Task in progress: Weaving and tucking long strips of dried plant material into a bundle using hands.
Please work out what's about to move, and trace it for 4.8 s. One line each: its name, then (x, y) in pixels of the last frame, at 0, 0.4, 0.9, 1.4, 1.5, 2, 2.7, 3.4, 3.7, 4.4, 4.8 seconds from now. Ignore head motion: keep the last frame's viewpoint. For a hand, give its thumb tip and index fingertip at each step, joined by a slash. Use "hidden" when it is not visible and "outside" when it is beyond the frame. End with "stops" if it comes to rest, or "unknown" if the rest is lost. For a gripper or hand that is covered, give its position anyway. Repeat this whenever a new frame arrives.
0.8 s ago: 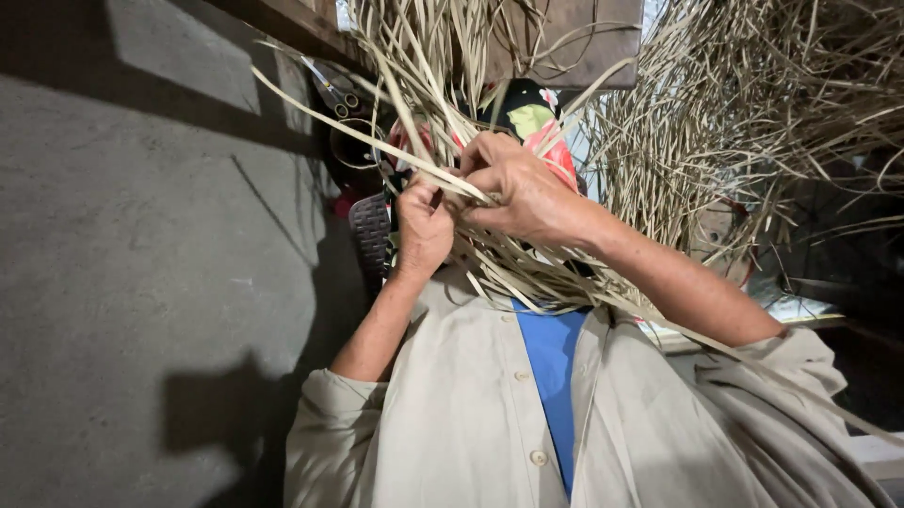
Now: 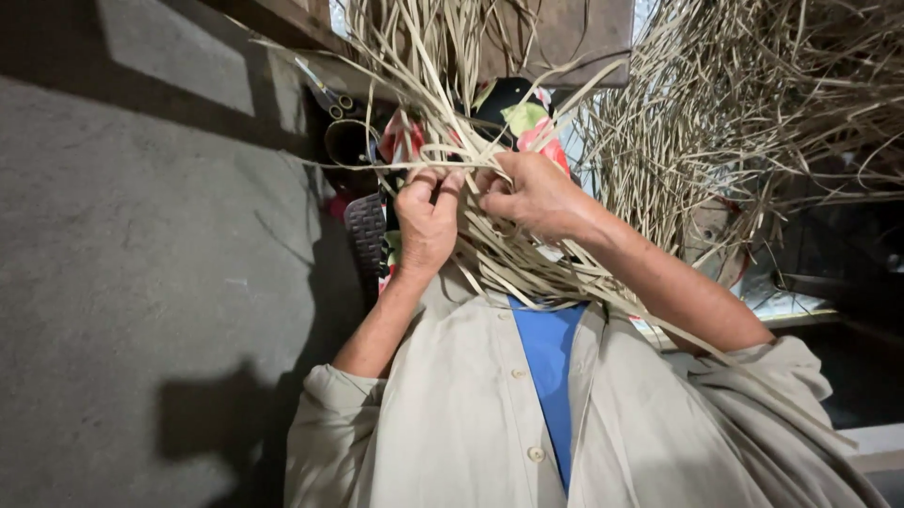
partly woven bundle of dried strips: (487, 226) (486, 225) (486, 219) (486, 213) (492, 206) (482, 211) (485, 204) (491, 208) stops
single long dried plant strip: (582, 31) (582, 31) (582, 31) (582, 31) (582, 31) (582, 31) (582, 31) (541, 39) (595, 4) outside outside
left hand: (456, 175)/(452, 188) (476, 173)/(466, 178) (460, 176)/(463, 175) (472, 174)/(469, 186) (472, 175)/(471, 185) (423, 134)/(425, 139) (460, 163)/(457, 172) (470, 157)/(458, 174) (471, 154)/(462, 167) (467, 159)/(458, 169) (383, 159)/(405, 165)
right hand: (483, 212)/(481, 202) (481, 177)/(457, 171) (492, 152)/(505, 158) (479, 225)/(475, 170) (471, 235)/(466, 194) (510, 235)/(517, 238) (485, 224)/(507, 224) (546, 39)/(541, 37) outside outside outside

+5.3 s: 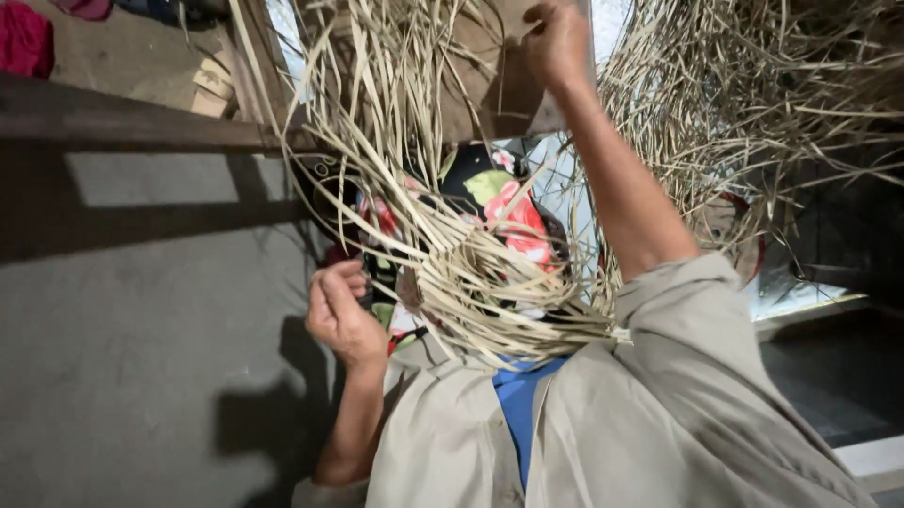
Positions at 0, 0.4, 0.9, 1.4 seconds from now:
single long dried plant strip: (514, 141) (485, 211) (450, 296) (368, 257)
left hand: (324, 275)/(354, 268) (369, 267)/(376, 262) (433, 293)/(432, 294) (202, 310)/(211, 326)
right hand: (541, 33)/(520, 21) (507, 44)/(506, 56) (456, 299)/(446, 295) (572, 193)/(558, 189)

